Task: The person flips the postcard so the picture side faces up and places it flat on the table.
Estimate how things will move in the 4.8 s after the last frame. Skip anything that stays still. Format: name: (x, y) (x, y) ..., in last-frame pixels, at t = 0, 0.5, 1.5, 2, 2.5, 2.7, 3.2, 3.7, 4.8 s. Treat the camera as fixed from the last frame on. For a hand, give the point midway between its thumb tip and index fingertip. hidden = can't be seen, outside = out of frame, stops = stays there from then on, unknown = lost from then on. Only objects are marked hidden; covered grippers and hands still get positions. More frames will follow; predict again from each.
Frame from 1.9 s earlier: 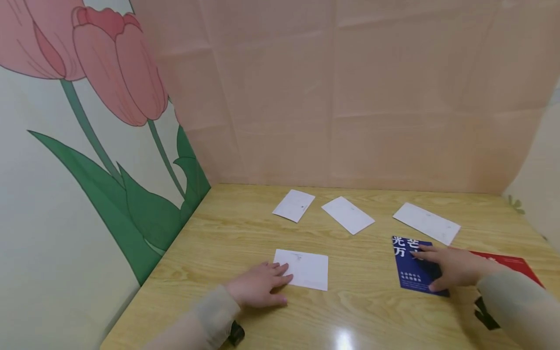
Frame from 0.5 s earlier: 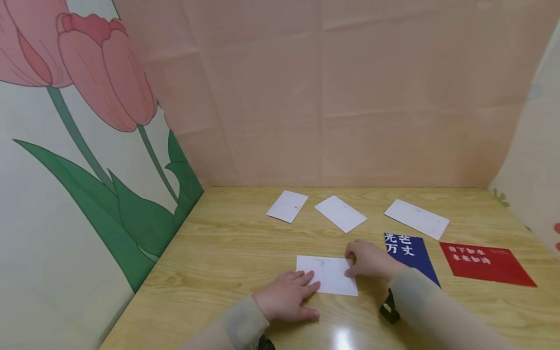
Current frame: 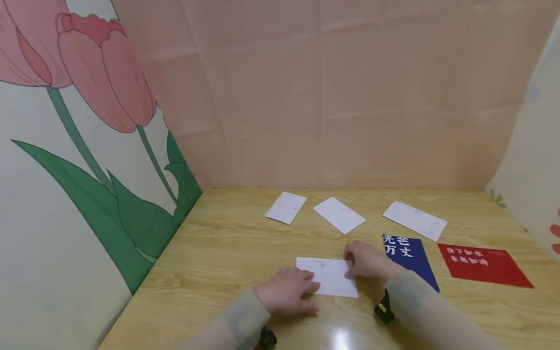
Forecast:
left hand: (331, 298) (319, 279) (316, 266) (315, 266) (315, 265) (316, 265) (316, 266) (315, 265) (311, 254)
right hand: (354, 268) (354, 269) (354, 269) (355, 269) (354, 269) (354, 269) (353, 268) (354, 268) (355, 257)

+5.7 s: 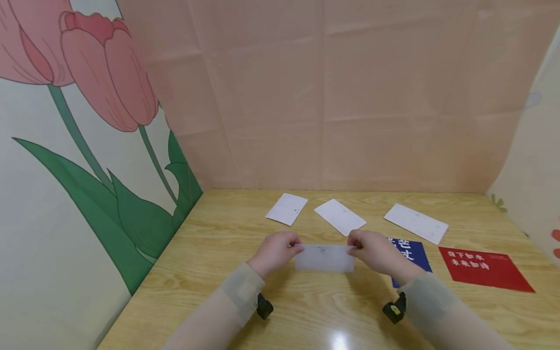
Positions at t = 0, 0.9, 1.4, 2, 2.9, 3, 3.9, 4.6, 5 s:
left hand: (313, 250) (311, 258) (312, 269) (313, 278) (313, 283) (313, 284) (342, 294) stops
right hand: (359, 251) (361, 261) (361, 271) (362, 280) (362, 285) (362, 286) (362, 286) stops

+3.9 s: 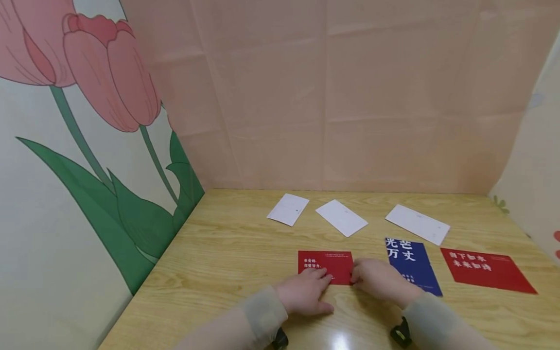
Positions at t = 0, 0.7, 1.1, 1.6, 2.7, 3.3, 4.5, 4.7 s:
red postcard with small white text and white back: (326, 267) (325, 268) (323, 268) (305, 264) (240, 245) (222, 236) (221, 224) (221, 223)
left hand: (344, 294) (349, 297) (346, 297) (323, 292) (257, 266) (238, 251) (236, 234) (236, 234)
right hand: (363, 287) (361, 287) (359, 285) (360, 287) (353, 262) (347, 247) (348, 247) (347, 252)

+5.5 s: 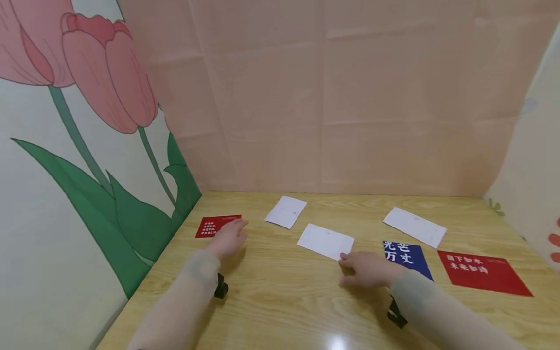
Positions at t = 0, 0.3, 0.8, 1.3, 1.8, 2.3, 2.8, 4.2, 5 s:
dark green postcard with white back: (326, 242) (324, 247) (322, 263) (323, 270) (325, 279) (326, 285) stops
left hand: (258, 228) (280, 238) (305, 258) (319, 264) (319, 275) (319, 282) (319, 282) (316, 275) (316, 274)
right hand: (349, 274) (351, 280) (355, 296) (357, 305) (360, 312) (361, 316) (351, 297) (353, 278) (354, 277)

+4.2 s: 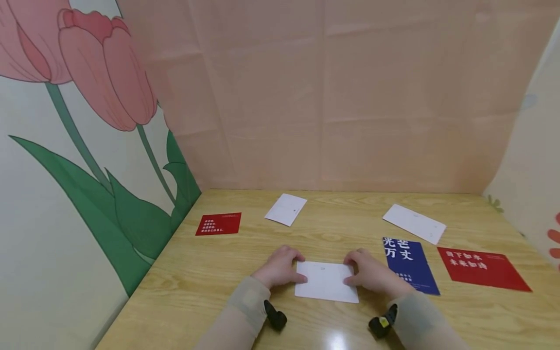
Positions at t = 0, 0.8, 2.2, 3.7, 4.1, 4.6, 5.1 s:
dark green postcard with white back: (326, 281) (326, 281) (326, 281) (325, 258) stops
left hand: (316, 272) (316, 271) (316, 269) (314, 256) (313, 263) (314, 270) (314, 274)
right hand: (353, 275) (354, 274) (353, 271) (358, 258) (357, 264) (357, 271) (356, 276)

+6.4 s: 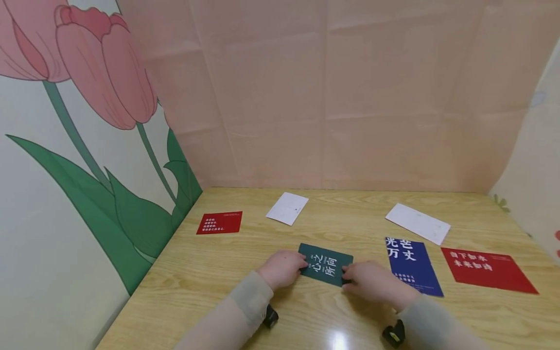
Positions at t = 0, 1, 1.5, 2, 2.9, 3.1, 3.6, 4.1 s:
dark green postcard with white back: (325, 264) (313, 274) (312, 272) (313, 272) (289, 272) (280, 272) (255, 273) (234, 271)
left hand: (314, 270) (319, 272) (328, 277) (332, 279) (309, 280) (299, 280) (275, 282) (251, 280)
right hand: (352, 285) (324, 320) (323, 326) (325, 329) (344, 288) (354, 272) (386, 241) (403, 232)

